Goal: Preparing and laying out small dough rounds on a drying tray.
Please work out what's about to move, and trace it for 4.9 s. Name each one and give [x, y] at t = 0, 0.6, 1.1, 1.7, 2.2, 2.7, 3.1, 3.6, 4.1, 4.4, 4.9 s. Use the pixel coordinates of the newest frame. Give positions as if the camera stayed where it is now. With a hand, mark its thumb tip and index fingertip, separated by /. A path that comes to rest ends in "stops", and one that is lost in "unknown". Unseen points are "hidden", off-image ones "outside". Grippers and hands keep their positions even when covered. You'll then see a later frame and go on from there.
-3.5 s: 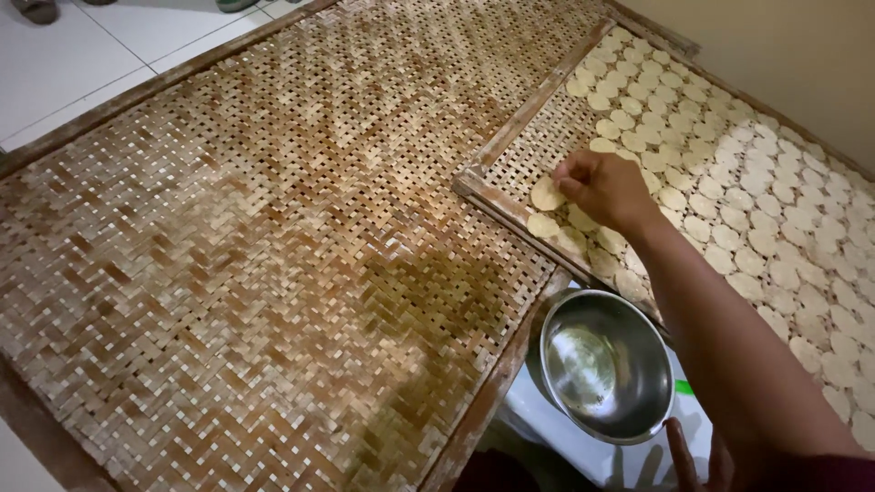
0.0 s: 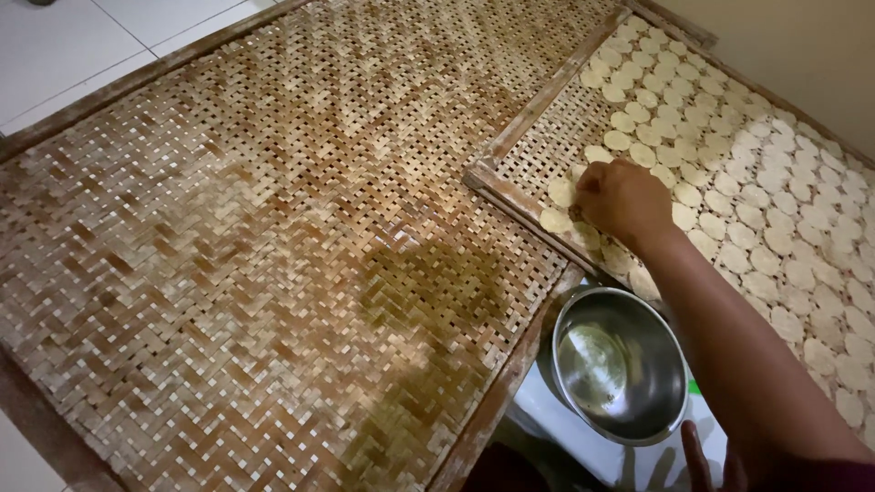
thin dough round: [562, 191] [544, 204] stops
right hand: [583, 199]/[584, 195] [634, 348]/[598, 316] [754, 428]/[752, 415] outside outside outside outside outside outside outside outside

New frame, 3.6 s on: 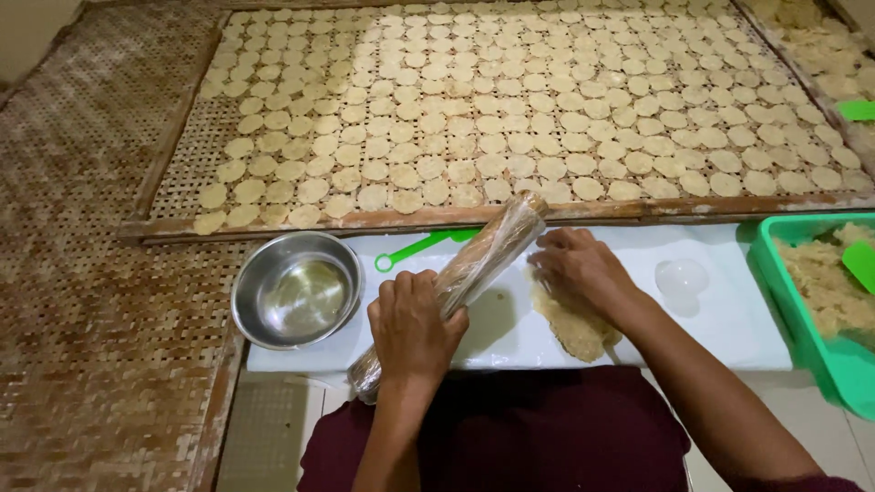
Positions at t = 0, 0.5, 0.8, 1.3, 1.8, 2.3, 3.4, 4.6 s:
plastic-wrapped wooden rolling pin: [450, 292] [449, 295] [451, 297] [456, 296] [457, 299] [458, 300] [459, 300] [506, 268]
lump of yellow dough: [576, 321] [573, 319] [575, 323] [577, 322] [578, 320] [571, 321] [607, 290] [583, 314]
left hand: [462, 314]/[433, 281] [464, 315]/[435, 282] [464, 317]/[437, 284] [466, 319]/[440, 285] [468, 321]/[442, 286] [469, 322]/[445, 286] [469, 321]/[444, 292] [522, 299]/[493, 263]
right hand: [544, 271]/[541, 265] [565, 277]/[554, 265] [546, 289]/[544, 284] [598, 304]/[597, 302] [574, 272]/[568, 266] [587, 309]/[585, 303] [624, 291]/[612, 270] [617, 319]/[607, 295]

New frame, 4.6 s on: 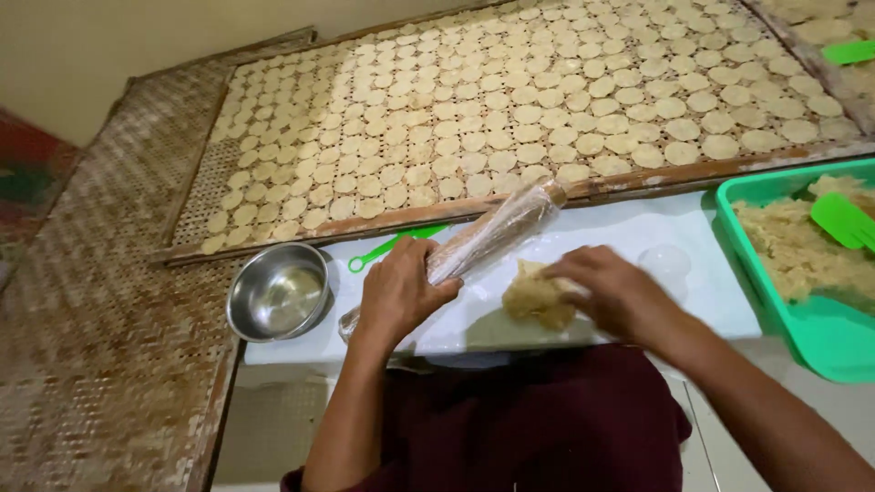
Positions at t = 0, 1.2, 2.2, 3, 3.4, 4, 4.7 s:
plastic-wrapped wooden rolling pin: [453, 260] [506, 280] [511, 244] [501, 273] [439, 171] [431, 203] [437, 209]
lump of yellow dough: [540, 297] [535, 300] [535, 300] [535, 300] [535, 300] [513, 295] [526, 298]
left hand: [458, 287]/[435, 256] [517, 291]/[500, 262] [499, 215]/[495, 170] [473, 291]/[477, 249] [413, 228]/[393, 190] [414, 247]/[392, 211] [420, 253]/[400, 219]
right hand: [568, 298]/[554, 275] [548, 256]/[537, 236] [533, 195]/[535, 162] [557, 281]/[539, 236] [530, 217]/[530, 223] [516, 278]/[513, 282] [510, 265]/[504, 263]

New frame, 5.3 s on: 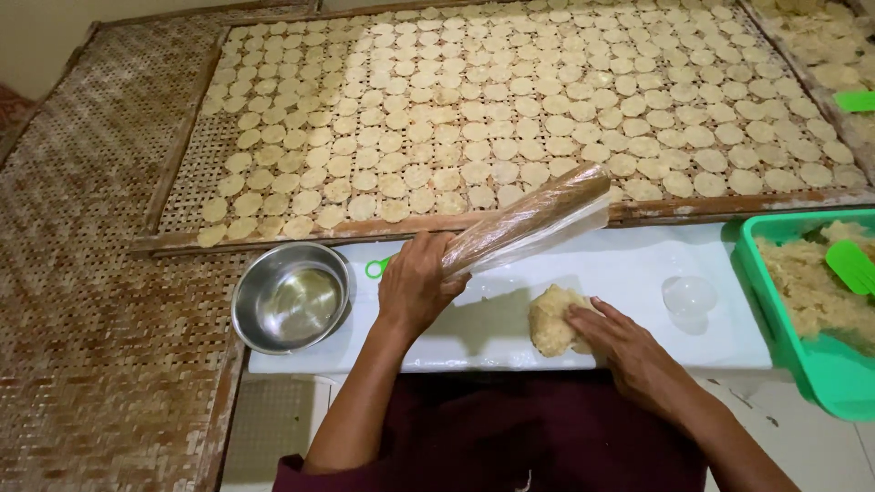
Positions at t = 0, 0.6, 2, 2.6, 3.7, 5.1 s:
plastic-wrapped wooden rolling pin: [495, 235] [528, 299] [539, 247] [530, 243] [525, 303] [535, 279]
left hand: [457, 280]/[449, 239] [506, 325]/[501, 286] [504, 248]/[512, 233] [486, 269]/[499, 230] [522, 281]/[511, 322] [527, 278]/[527, 257]
right hand: [618, 352]/[565, 317] [583, 287]/[573, 264] [622, 275]/[599, 226] [618, 284]/[605, 215] [618, 325]/[604, 272] [638, 285]/[619, 258]

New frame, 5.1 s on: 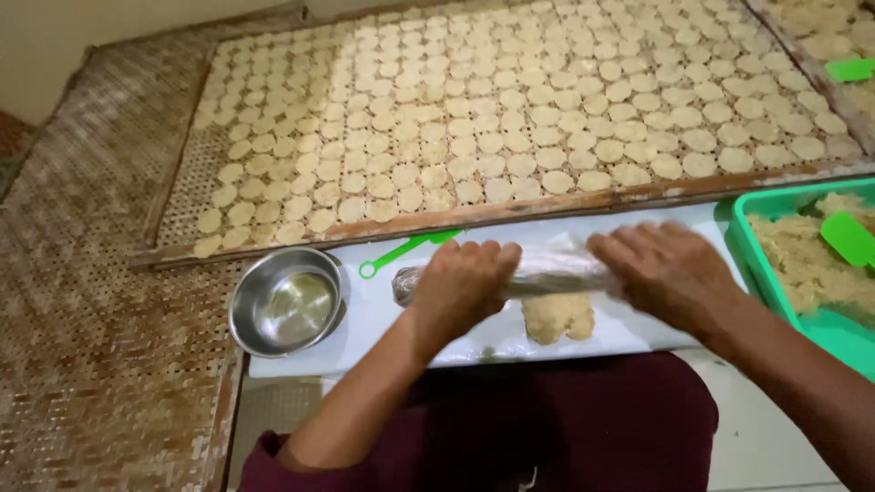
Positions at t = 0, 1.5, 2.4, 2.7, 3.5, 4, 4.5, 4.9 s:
plastic-wrapped wooden rolling pin: [513, 276] [518, 275] [474, 222] [487, 245] [514, 273] [526, 236] [524, 258] [517, 263]
lump of yellow dough: [558, 312] [558, 312] [545, 303] [547, 303] [550, 288] stops
left hand: [504, 275]/[502, 255] [504, 296]/[485, 272] [464, 262]/[437, 236] [478, 282]/[454, 253] [515, 276]/[506, 230] [499, 211]/[498, 170] [514, 248]/[504, 205] [503, 289]/[499, 248]
right hand: [616, 277]/[595, 250] [611, 222]/[615, 178] [565, 291]/[557, 284] [584, 303]/[571, 303] [584, 240]/[569, 210] [572, 189]/[574, 156] [580, 229]/[582, 191] [584, 282]/[570, 232]

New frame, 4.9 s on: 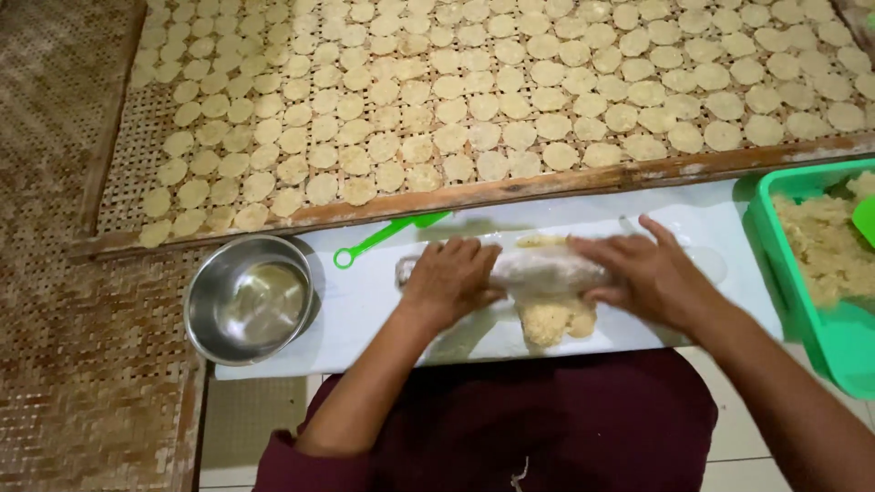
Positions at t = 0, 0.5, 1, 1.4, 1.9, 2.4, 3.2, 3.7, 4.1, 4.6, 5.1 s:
plastic-wrapped wooden rolling pin: [513, 269] [512, 227] [513, 257] [515, 220] [508, 280] [518, 226] [425, 272] [399, 291] [390, 297] [383, 299] [390, 295]
small clear plastic cup cutter: [704, 267] [704, 267] [704, 267] [704, 267] [704, 267] [704, 267] [704, 267] [563, 260] [528, 253] stops
left hand: [496, 296]/[493, 251] [500, 256]/[492, 213] [503, 295]/[497, 242] [488, 248]/[487, 207] [503, 289]/[485, 239] [492, 184]/[486, 135] [414, 303]/[394, 260] [404, 320]/[377, 274] [429, 280]/[386, 226] [419, 226]/[373, 188] [419, 231]/[378, 194]
right hand: [587, 293]/[575, 238] [579, 250]/[581, 200] [582, 280]/[591, 222] [596, 246]/[585, 196] [583, 286]/[579, 235] [569, 181]/[573, 134] [680, 287]/[669, 238] [569, 278]/[545, 239] [538, 270]/[512, 240] stops

